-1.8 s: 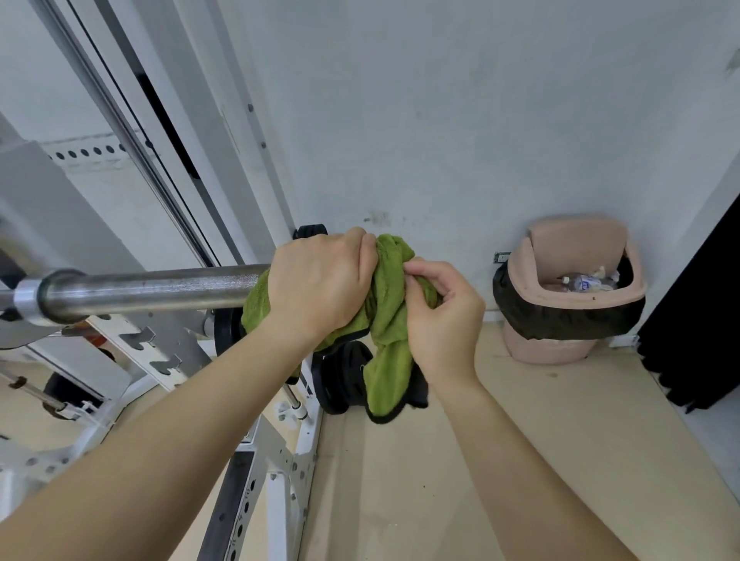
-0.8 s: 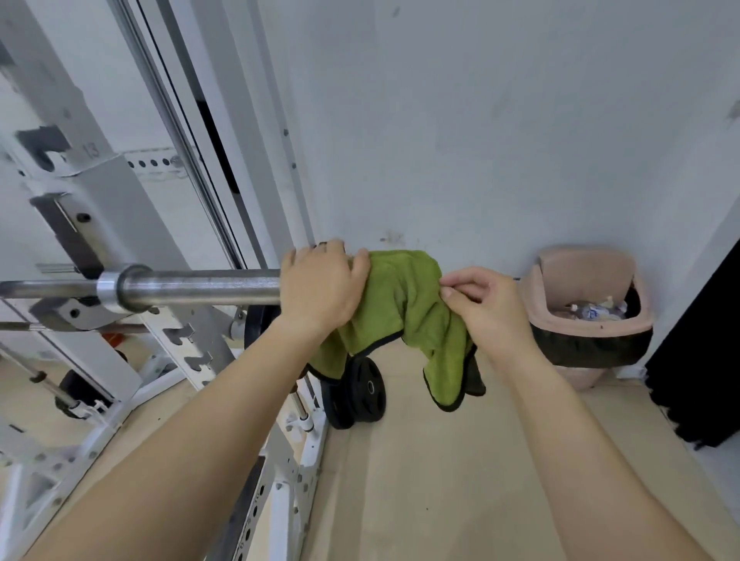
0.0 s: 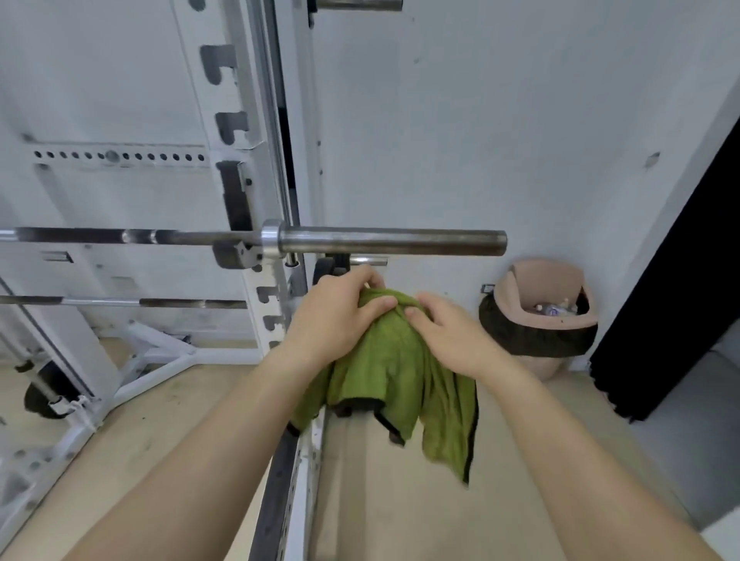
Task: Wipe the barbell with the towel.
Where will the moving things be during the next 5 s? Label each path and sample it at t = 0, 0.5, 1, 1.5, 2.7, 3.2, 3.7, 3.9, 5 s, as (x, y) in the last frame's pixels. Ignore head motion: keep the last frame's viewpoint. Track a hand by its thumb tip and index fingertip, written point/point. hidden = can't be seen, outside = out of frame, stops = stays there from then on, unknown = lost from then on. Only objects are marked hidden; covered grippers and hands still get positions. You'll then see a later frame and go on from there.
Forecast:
green and gray towel: (391, 370) outside outside outside outside outside outside outside outside
left hand: (394, 297)/(382, 295) (106, 441)/(102, 451) outside unknown
right hand: (404, 308)/(404, 322) outside/(144, 525) outside outside outside outside outside outside outside

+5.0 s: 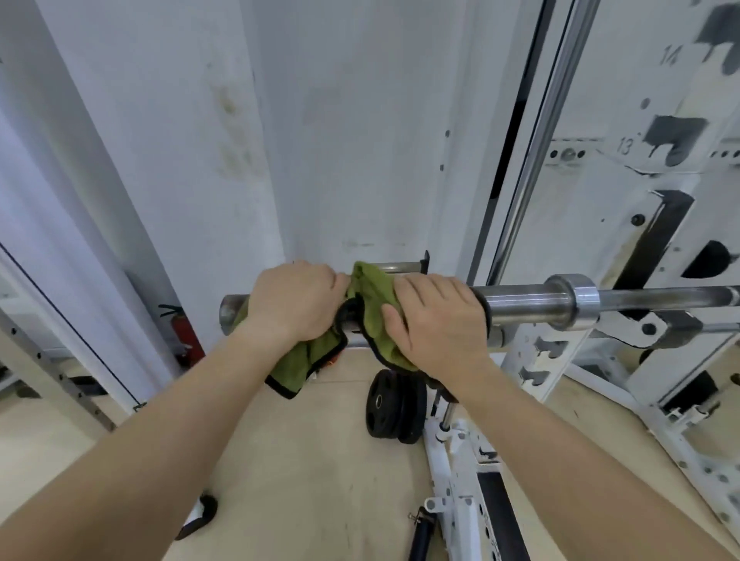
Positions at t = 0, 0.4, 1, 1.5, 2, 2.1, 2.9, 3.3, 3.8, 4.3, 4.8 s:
green and gray towel: (368, 312) (367, 318) (473, 304) (345, 317) (476, 327) (445, 324) (455, 326) (533, 317) (521, 328) (542, 326) (526, 327)
left hand: (328, 284)/(325, 286) (334, 296)/(322, 307) (441, 278)/(423, 306) (324, 271)/(313, 299) (444, 285)/(427, 308) (414, 287)/(398, 309) (444, 267)/(421, 293) (525, 247)/(508, 280) (523, 260)/(504, 283) (508, 294)/(505, 312) (512, 268)/(503, 292)
right hand: (390, 298)/(404, 287) (382, 275)/(392, 292) (498, 264)/(512, 291) (360, 289)/(373, 300) (471, 259)/(480, 285) (435, 260)/(450, 287) (470, 273)/(481, 298) (594, 259)/(584, 235) (560, 278)/(548, 295) (533, 258)/(546, 289) (557, 275)/(552, 297)

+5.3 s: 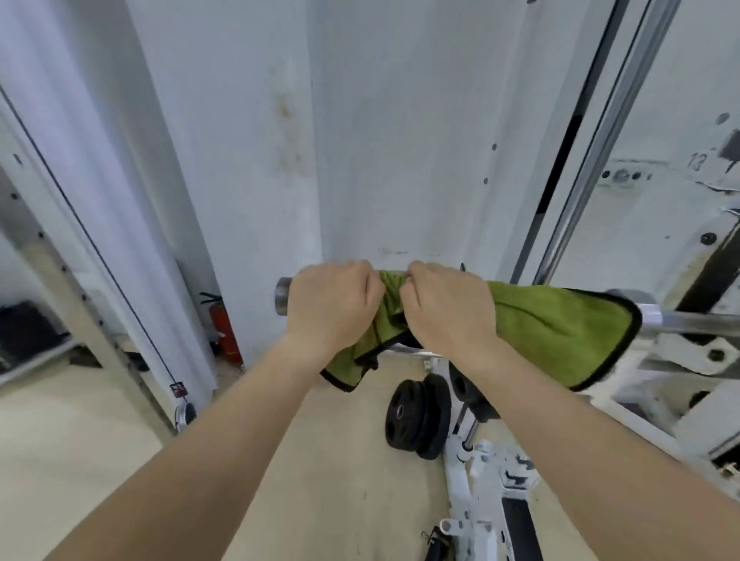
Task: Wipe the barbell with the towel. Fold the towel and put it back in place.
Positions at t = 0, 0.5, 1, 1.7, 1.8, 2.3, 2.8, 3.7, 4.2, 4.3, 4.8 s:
green and gray towel: (499, 322) (394, 313) (394, 316) (400, 320) (404, 321) (317, 315) (230, 406) outside outside outside outside
left hand: (369, 268)/(354, 296) (279, 301)/(271, 279) (269, 292)/(281, 286) (266, 291)/(286, 303) (274, 299)/(292, 313) (256, 246)/(259, 209) (217, 324)/(271, 322) (219, 485)/(216, 512) (40, 506)/(71, 533) (81, 529)/(102, 550) outside
right hand: (411, 276)/(418, 296) (311, 271)/(325, 285) (317, 266)/(328, 285) (320, 264)/(331, 284) (317, 267)/(328, 283) (285, 286)/(303, 237) (242, 304)/(283, 265) outside outside outside outside

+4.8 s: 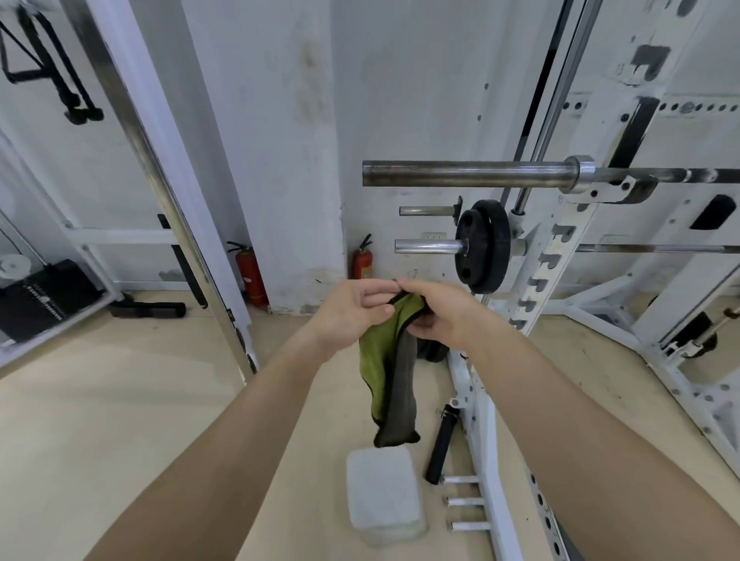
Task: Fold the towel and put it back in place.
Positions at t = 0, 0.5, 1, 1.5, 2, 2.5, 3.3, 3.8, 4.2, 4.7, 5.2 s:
green and gray towel: (391, 364) (395, 324) (380, 382) (379, 379) (392, 369) (414, 346) (393, 378) (391, 370) (387, 370) (391, 374) (383, 389)
left hand: (389, 311)/(398, 288) (353, 342)/(355, 346) (368, 322)/(372, 317) (379, 319)/(376, 315) (370, 344)/(369, 363) (328, 371)/(320, 378) (381, 327)/(375, 314) (361, 356)/(348, 318) (376, 374)/(368, 363) (354, 360)/(353, 362) (358, 375)/(350, 362)
right hand: (394, 286)/(394, 290) (427, 254)/(429, 255) (409, 314)/(404, 306) (393, 329)/(382, 297) (412, 271)/(395, 244) (469, 271)/(457, 250) (391, 320)/(399, 310) (394, 316)/(389, 295) (387, 317)/(379, 302) (407, 328)/(416, 313) (389, 365)/(384, 336)

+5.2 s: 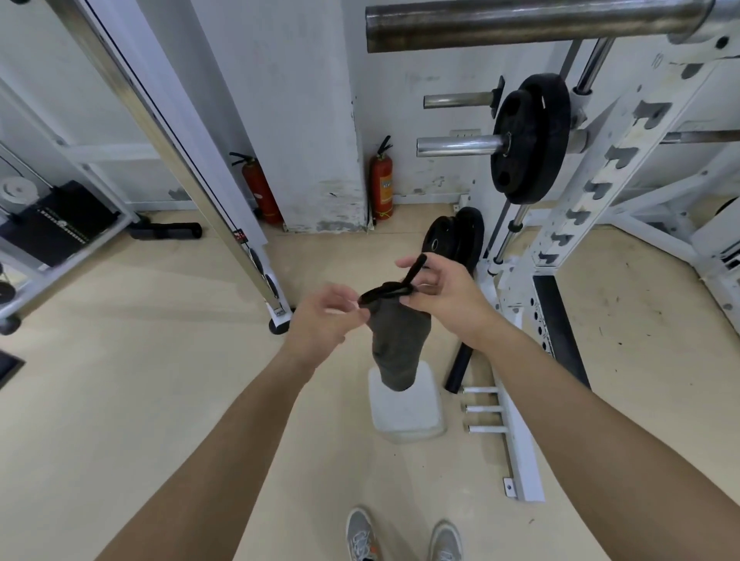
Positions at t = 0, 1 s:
green and gray towel: (398, 330) (400, 395)
left hand: (367, 313)/(358, 297) (388, 404)/(388, 404)
right hand: (405, 301)/(399, 266) (424, 413)/(419, 400)

